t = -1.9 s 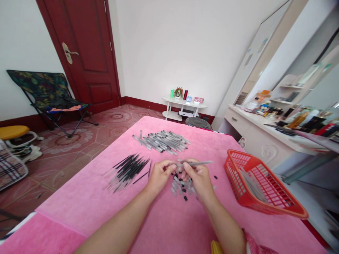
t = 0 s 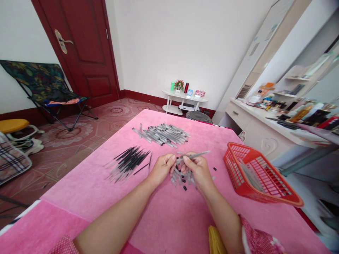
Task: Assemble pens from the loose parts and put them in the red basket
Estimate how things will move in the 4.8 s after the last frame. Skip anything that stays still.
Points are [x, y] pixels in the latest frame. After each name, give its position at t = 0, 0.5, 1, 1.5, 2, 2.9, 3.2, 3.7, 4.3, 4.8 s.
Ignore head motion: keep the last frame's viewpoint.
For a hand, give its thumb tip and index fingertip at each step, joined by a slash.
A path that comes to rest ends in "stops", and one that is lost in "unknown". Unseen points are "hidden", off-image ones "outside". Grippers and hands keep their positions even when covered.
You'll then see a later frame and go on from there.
translucent grey pen: [194, 155] [195, 155] [202, 152] [202, 150] [213, 148] [212, 148] [212, 147] [205, 149] [232, 153] hidden
thin black ink refill: hidden hidden hidden [180, 160] [154, 145] hidden hidden hidden hidden hidden
left hand: [176, 156]/[175, 167] [180, 159]/[178, 163] [171, 151]/[173, 161] [173, 153]/[176, 159] [155, 146]/[155, 149] [170, 174]/[170, 171] [174, 146]/[182, 149] [167, 148]/[175, 150] [172, 149]/[177, 154] [160, 146]/[166, 151]
right hand: [184, 157]/[181, 158] [186, 155]/[183, 158] [192, 152]/[190, 153] [192, 151]/[190, 154] [204, 146]/[201, 148] [202, 147]/[198, 150] [202, 147]/[199, 152] [200, 154]/[205, 164] [221, 152]/[224, 156] [167, 145]/[169, 143]

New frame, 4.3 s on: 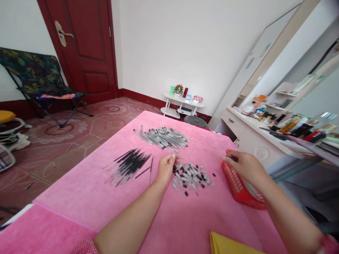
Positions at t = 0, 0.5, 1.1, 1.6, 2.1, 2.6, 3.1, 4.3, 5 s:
translucent grey pen: hidden hidden [188, 155] [195, 156] [198, 159] [200, 160] [202, 160] [205, 158] [195, 172]
left hand: [176, 154]/[179, 158] [164, 150]/[169, 156] [170, 153]/[174, 157] [185, 165]/[185, 160] [184, 163]/[184, 166] [184, 159]/[182, 172] [184, 161]/[182, 175] [186, 166]/[187, 171] [181, 160]/[182, 153]
right hand: [222, 159]/[225, 163] [168, 149]/[170, 147] [190, 163]/[190, 164] [192, 158]/[191, 162] [193, 158]/[191, 162] [193, 161]/[193, 163] [195, 161]/[194, 164] [198, 160]/[197, 161] [188, 174]/[190, 183]

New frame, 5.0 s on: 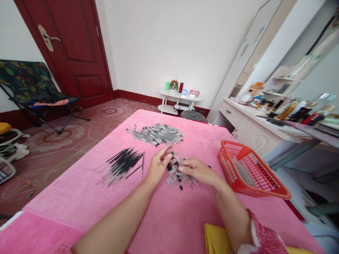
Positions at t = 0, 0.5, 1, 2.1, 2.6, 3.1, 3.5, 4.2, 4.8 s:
translucent grey pen: [185, 166] [189, 166] [188, 165] [186, 166] [187, 165] [189, 164] [189, 163] [195, 156] [193, 154]
left hand: [172, 155]/[173, 147] [173, 159]/[174, 162] [172, 157]/[171, 164] [172, 157]/[169, 169] [176, 160]/[174, 162] [167, 152]/[167, 162] [175, 158]/[175, 160] [131, 145]/[128, 149] [124, 153]/[122, 159]
right hand: [178, 168]/[182, 176] [187, 169]/[188, 172] [186, 169]/[186, 170] [185, 169]/[186, 169] [187, 168]/[187, 169] [188, 166]/[189, 167] [189, 166]/[188, 166] [196, 160]/[197, 161] [192, 160]/[194, 163]

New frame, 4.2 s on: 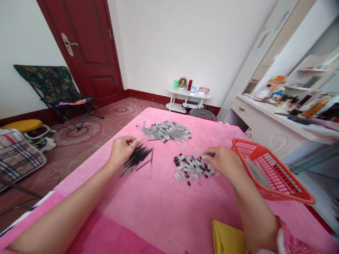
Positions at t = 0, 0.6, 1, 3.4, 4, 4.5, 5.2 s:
translucent grey pen: [203, 152] [201, 150] [217, 146] hidden hidden hidden hidden
translucent grey pen: hidden hidden hidden [161, 134] [181, 141] [186, 150] [190, 144]
left hand: [141, 139]/[139, 144] [135, 147]/[133, 152] [175, 142]/[178, 146] unknown
right hand: [205, 156]/[206, 158] [201, 156]/[202, 160] [219, 149]/[212, 148] [162, 138]/[158, 138] [189, 146]/[189, 145] [194, 157]/[196, 157] [198, 142]/[198, 141]

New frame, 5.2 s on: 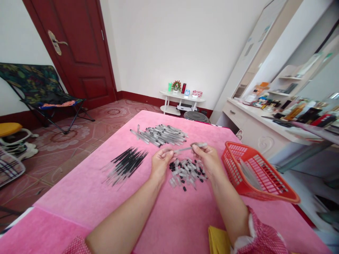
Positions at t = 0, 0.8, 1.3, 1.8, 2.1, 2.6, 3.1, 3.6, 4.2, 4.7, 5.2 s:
translucent grey pen: [185, 149] [187, 150] [191, 150] [190, 150] [189, 151] [195, 148] [207, 145] [199, 149] [195, 149] [185, 151] [183, 156]
left hand: [174, 153]/[172, 150] [167, 149]/[171, 162] [168, 150]/[171, 156] [170, 150]/[174, 162] [169, 151]/[172, 165] [168, 150]/[172, 163] [181, 161]/[181, 163] [178, 158]/[181, 157] [126, 156]/[125, 154] [181, 156]/[188, 148] [180, 160]/[184, 162]
right hand: [194, 147]/[193, 145] [194, 147]/[194, 147] [196, 145]/[196, 146] [196, 146]/[195, 147] [195, 147]/[194, 147] [200, 145]/[200, 145] [216, 141]/[214, 142] [207, 143]/[206, 144] [200, 143]/[198, 145] [188, 149]/[186, 150] [185, 152]/[186, 156]

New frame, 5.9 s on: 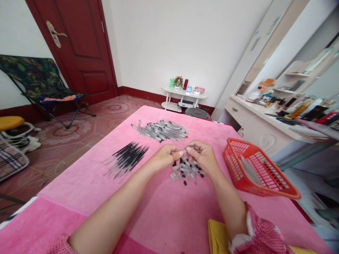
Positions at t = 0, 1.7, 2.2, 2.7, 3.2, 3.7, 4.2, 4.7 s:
translucent grey pen: [181, 153] [171, 153] [199, 130] [258, 161] hidden hidden hidden hidden
left hand: [185, 154]/[182, 159] [167, 145]/[169, 142] [168, 144]/[170, 145] [172, 148]/[173, 149] [169, 146]/[171, 148] [170, 146]/[172, 148] [182, 156]/[180, 149] [178, 154]/[180, 152]
right hand: [186, 149]/[186, 150] [189, 154]/[192, 152] [201, 140]/[200, 140] [251, 162]/[255, 163] [176, 140]/[173, 138] [173, 140]/[174, 139] [180, 150]/[182, 151] [190, 147]/[189, 152]

